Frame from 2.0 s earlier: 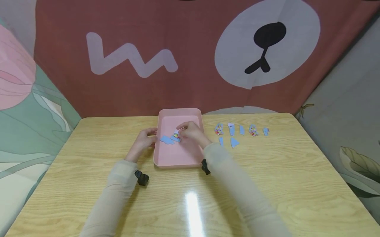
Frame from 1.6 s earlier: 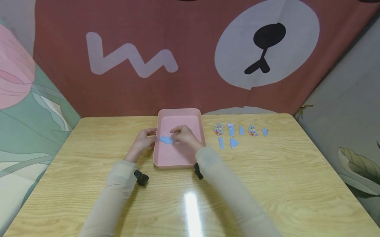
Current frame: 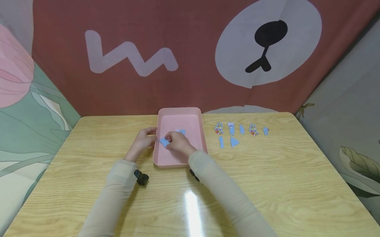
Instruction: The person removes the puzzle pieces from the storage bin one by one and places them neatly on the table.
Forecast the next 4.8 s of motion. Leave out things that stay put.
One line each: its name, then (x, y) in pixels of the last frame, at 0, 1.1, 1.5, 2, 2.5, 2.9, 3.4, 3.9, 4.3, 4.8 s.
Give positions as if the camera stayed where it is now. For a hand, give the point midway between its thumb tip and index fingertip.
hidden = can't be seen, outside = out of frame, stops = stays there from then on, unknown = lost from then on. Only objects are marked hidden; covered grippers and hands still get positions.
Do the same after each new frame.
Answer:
plain blue wavy puzzle piece: (165, 142) (169, 143) (179, 136) (195, 135) (213, 131) (224, 132) (234, 135) (242, 139) (245, 142) (246, 142)
right hand: (167, 143) (173, 141) (181, 134) (197, 131) (215, 127) (228, 128) (239, 131) (246, 134) (249, 137) (250, 139)

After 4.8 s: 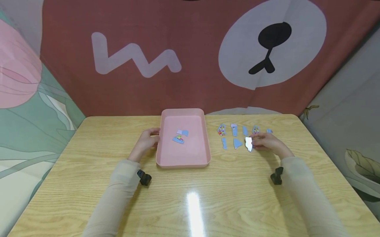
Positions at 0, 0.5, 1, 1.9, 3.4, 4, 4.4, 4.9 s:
right hand: (253, 140) (252, 140) (252, 140) (226, 125) (186, 133) (182, 137) (180, 138) (180, 140)

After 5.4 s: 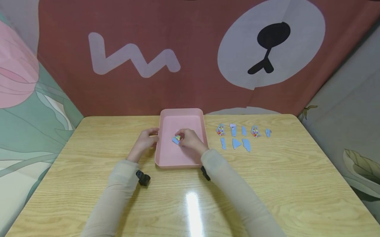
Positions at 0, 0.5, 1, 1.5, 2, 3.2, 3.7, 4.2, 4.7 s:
blue puzzle piece with yellow and red print: (177, 140) (180, 136) (197, 130) (219, 128) (235, 130) (257, 140) (260, 143) stops
right hand: (179, 140) (182, 134) (199, 126) (223, 123) (241, 127) (262, 136) (266, 139) stops

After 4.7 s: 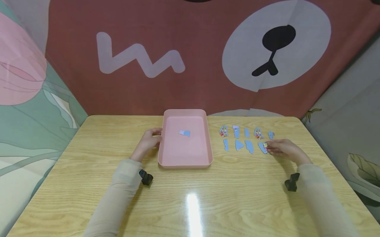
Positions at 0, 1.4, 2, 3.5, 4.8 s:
right hand: (269, 143) (223, 121) (201, 126) (189, 130) (184, 134)

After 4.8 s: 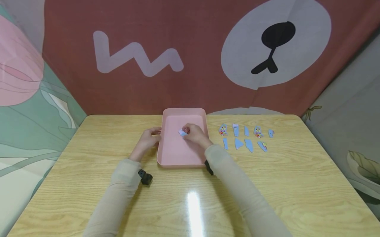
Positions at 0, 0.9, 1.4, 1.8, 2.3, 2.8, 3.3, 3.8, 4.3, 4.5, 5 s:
blue puzzle piece with lilac end: (183, 133) (186, 135) (190, 131) (199, 128) (213, 128) (233, 128) (253, 131) (267, 136) (274, 141) (274, 142) (277, 146)
right hand: (184, 133) (187, 132) (191, 127) (200, 124) (215, 122) (236, 123) (255, 126) (268, 131) (275, 137) (278, 138) (278, 142)

